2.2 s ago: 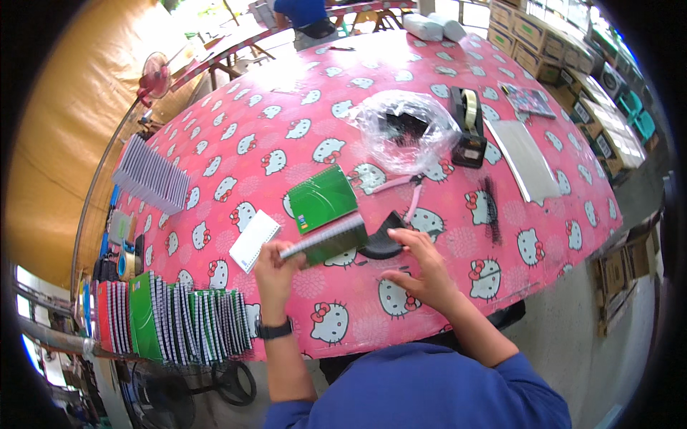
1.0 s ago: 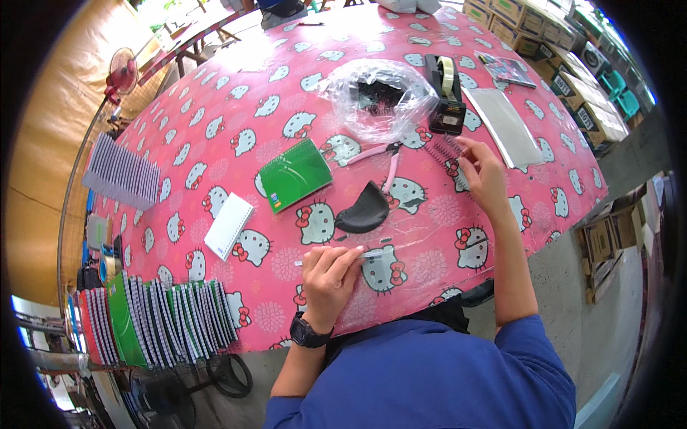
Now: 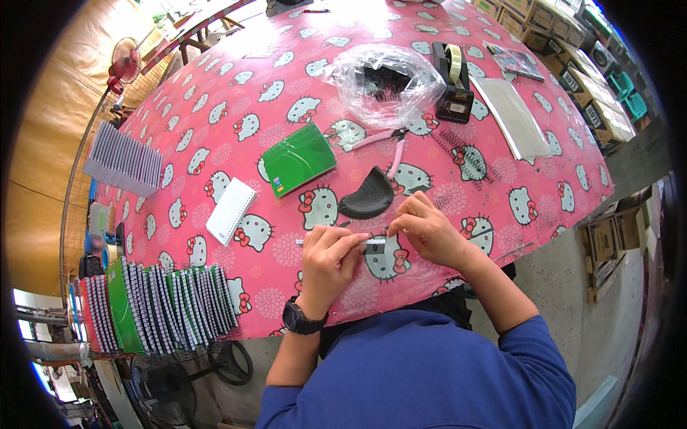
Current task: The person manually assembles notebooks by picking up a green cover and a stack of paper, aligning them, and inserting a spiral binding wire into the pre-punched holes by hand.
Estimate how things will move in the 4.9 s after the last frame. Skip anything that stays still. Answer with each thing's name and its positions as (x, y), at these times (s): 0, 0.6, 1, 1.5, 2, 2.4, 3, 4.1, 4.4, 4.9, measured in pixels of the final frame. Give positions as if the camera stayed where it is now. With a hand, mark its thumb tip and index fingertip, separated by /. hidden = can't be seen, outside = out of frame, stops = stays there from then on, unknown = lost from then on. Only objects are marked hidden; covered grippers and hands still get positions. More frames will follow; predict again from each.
green notebook: (343, 243) (345, 246) (343, 252) (340, 254) (342, 261) (336, 260) (343, 253) (344, 247) (341, 256) (323, 265)
black rubber pad: (368, 196) (368, 196) (368, 196) (368, 198) (408, 266) (385, 251) (370, 258) (351, 223) stops
black spiral wire: (413, 234) (418, 240) (401, 257) (407, 269) (390, 269) (409, 267) (394, 259) (351, 241) (341, 244) (326, 261)
left hand: (362, 245)/(364, 235) (362, 248)/(364, 238) (386, 257)/(380, 241) (384, 264)/(370, 243) (362, 266)/(351, 258) (351, 260)/(318, 227) (350, 257)/(331, 249) (349, 249)/(337, 241) (333, 257)/(321, 258) (325, 265)/(308, 276)
right hand: (406, 231)/(396, 232) (397, 243)/(392, 242) (395, 253)/(380, 226) (374, 221)/(373, 188) (406, 266)/(396, 256) (395, 245)/(379, 237) (378, 254)/(364, 246) (347, 256)/(337, 233) (336, 257)/(335, 238) (328, 271)/(328, 253)

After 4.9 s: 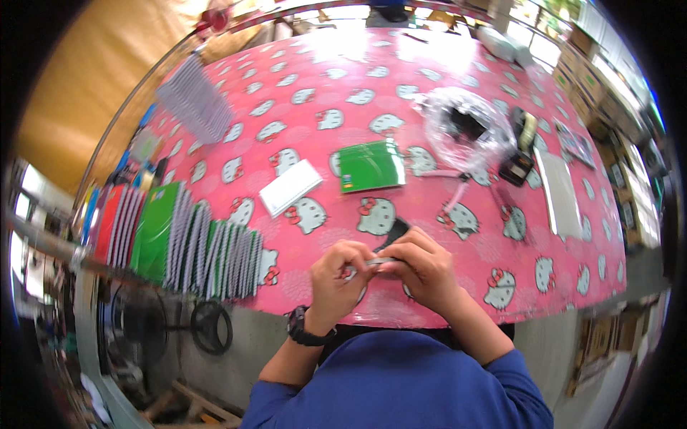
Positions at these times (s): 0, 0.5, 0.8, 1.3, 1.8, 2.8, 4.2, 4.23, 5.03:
green notebook: (374, 264) (116, 237) (145, 225) stops
green notebook: (371, 166) (371, 166) (371, 166) (370, 164) (373, 271) (381, 269) (378, 270) (378, 270) (381, 279)
black rubber pad: (395, 233) (395, 233) (395, 233) (395, 233) (395, 233) (395, 233) (395, 233) (395, 233) (424, 254)
black spiral wire: (378, 261) (90, 220) (163, 226) (163, 226) (163, 226) hidden hidden hidden hidden
black spiral wire: hidden hidden hidden hidden hidden (491, 206) (435, 287) (434, 286) (430, 303)
left hand: (376, 264)/(360, 268) (90, 271)/(86, 262) (135, 250)/(115, 255) (251, 265)/(224, 248) (350, 265)/(359, 246) (398, 275)/(408, 267) (412, 285)/(412, 273) (412, 286)/(413, 273) (396, 288)/(390, 274)
right hand: (379, 270)/(386, 254) (419, 237)/(425, 198) (419, 238)/(416, 218) (382, 184)/(379, 168) (408, 272)/(406, 243) (492, 208)/(496, 205) (430, 279)/(419, 265) (428, 270)/(423, 256) (426, 275)/(421, 251)

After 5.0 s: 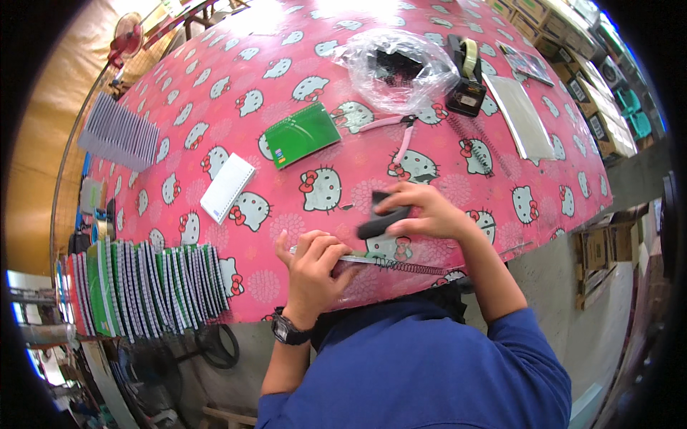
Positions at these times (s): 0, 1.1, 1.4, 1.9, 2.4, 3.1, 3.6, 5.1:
green notebook: (343, 257) (347, 252) (353, 252) (358, 247) (354, 240) (115, 342) (94, 286) (94, 286)
green notebook: (303, 135) (303, 135) (303, 135) (303, 135) (303, 135) (303, 135) (303, 135) (342, 242)
black rubber pad: (382, 218) (367, 221) (365, 219) (375, 192) stops
black spiral wire: (406, 266) (382, 257) (378, 254) (363, 242) (362, 234) (117, 336) (107, 283) (107, 283)
left hand: (363, 262)/(350, 250) (348, 255)/(306, 225) (349, 258)/(323, 245) (348, 252)/(325, 241) (353, 244)/(339, 236) (57, 346)/(66, 330) (79, 231)/(63, 213) (349, 245)/(360, 231)
right hand: (391, 240)/(380, 214) (377, 252)/(362, 224) (367, 245)/(355, 217) (370, 222)/(363, 182) (348, 249)/(350, 225) (373, 233)/(365, 188) (382, 230)/(376, 212) (457, 135)/(463, 130)

